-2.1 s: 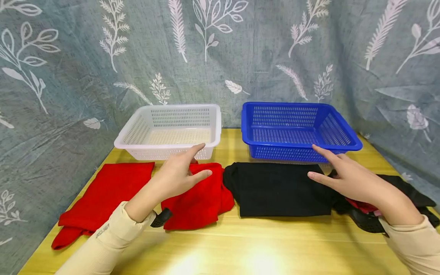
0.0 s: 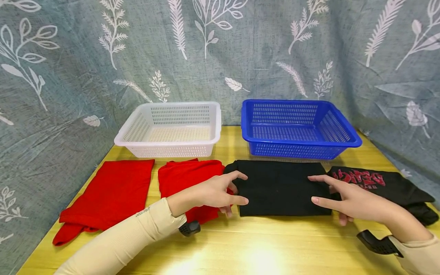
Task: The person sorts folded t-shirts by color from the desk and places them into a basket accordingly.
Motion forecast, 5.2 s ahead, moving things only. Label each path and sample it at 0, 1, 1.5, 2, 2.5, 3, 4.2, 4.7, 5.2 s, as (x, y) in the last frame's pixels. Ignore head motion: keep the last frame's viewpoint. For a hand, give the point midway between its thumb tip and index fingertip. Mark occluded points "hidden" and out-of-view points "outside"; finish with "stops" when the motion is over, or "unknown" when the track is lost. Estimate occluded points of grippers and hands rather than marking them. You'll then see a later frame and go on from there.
plain black folded t-shirt: (282, 188) (280, 190) (281, 190) (280, 191) (282, 190) (286, 182) (298, 143) (302, 126) (303, 119)
left hand: (253, 188) (253, 179) (255, 180) (259, 180) (260, 179) (260, 172) (269, 138) (275, 122) (278, 115)
right hand: (313, 186) (312, 181) (306, 183) (306, 184) (309, 183) (315, 176) (329, 138) (330, 122) (328, 113)

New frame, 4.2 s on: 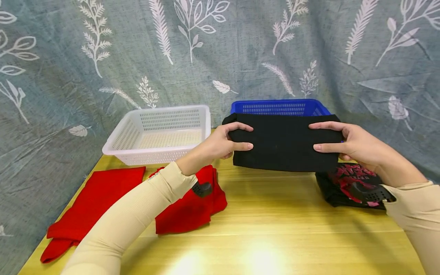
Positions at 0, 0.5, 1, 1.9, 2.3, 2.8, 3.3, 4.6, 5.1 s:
plain black folded t-shirt: (284, 142) (288, 125) (289, 118) (285, 117) (284, 118) (280, 129) stops
left hand: (257, 138) (262, 122) (265, 116) (262, 118) (258, 118) (255, 116) (265, 121) (327, 171) (344, 178)
right hand: (314, 136) (316, 120) (314, 111) (310, 109) (313, 108) (318, 108) (323, 111) unknown

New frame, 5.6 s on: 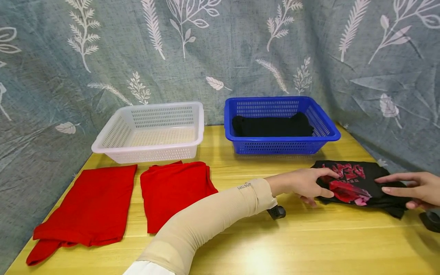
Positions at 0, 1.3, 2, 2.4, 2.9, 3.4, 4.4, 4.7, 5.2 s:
black t-shirt with red print: (360, 185) (300, 182) (277, 181) (279, 181) (278, 182) (276, 182) (277, 180) (279, 174) (277, 158)
left hand: (338, 185) (282, 182) (257, 176) (257, 166) (260, 171) (259, 173) (260, 172) (260, 166) (258, 152)
right hand: (380, 181) (322, 181) (302, 175) (305, 169) (295, 171) (289, 171) (290, 174) (292, 167) (292, 152)

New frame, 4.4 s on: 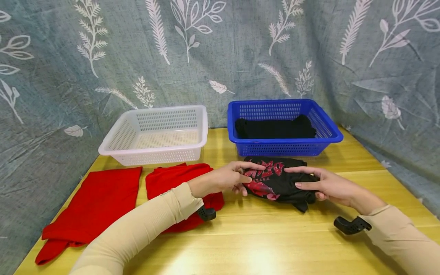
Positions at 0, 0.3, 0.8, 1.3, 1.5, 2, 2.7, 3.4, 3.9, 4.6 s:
black t-shirt with red print: (280, 181) (282, 175) (280, 159) (278, 136) (279, 127) (280, 116) (281, 116) (282, 123) (281, 123) (273, 124)
left hand: (263, 173) (263, 167) (260, 153) (260, 132) (260, 125) (266, 114) (266, 116) (262, 122) (259, 121) (243, 124)
right hand: (292, 175) (294, 168) (295, 153) (294, 130) (293, 122) (294, 110) (295, 113) (299, 117) (295, 116) (280, 118)

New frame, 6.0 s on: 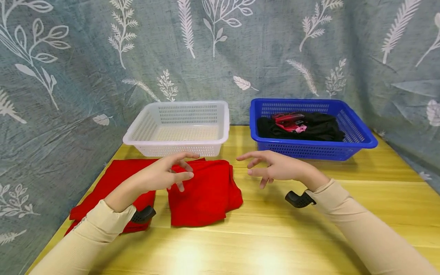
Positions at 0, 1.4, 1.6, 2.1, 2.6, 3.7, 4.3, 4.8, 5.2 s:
red folded t-shirt: (201, 192) (202, 193) (202, 195) (205, 201) (206, 201) (207, 201) (207, 201) (206, 197) (203, 189)
left hand: (203, 165) (185, 192) (188, 192) (192, 195) (196, 194) (202, 195) (202, 194) (200, 189) (198, 181)
right hand: (246, 165) (229, 186) (230, 188) (229, 192) (225, 194) (223, 196) (223, 195) (221, 191) (220, 184)

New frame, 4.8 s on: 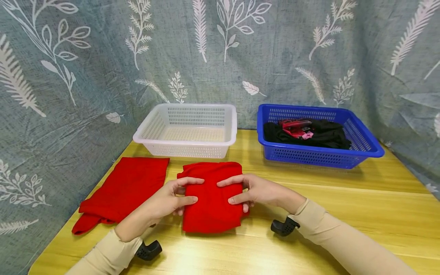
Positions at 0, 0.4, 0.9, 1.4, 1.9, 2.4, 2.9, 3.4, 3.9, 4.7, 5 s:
red folded t-shirt: (212, 197) (210, 190) (207, 167) (202, 139) (200, 122) (200, 116) (200, 116) (199, 117) (201, 131) stops
left hand: (207, 189) (206, 181) (201, 160) (196, 132) (192, 116) (193, 111) (193, 111) (190, 114) (188, 120) (178, 132) (166, 141)
right hand: (228, 192) (228, 185) (225, 166) (219, 138) (214, 123) (214, 117) (213, 117) (214, 117) (217, 121) (197, 127) (187, 134)

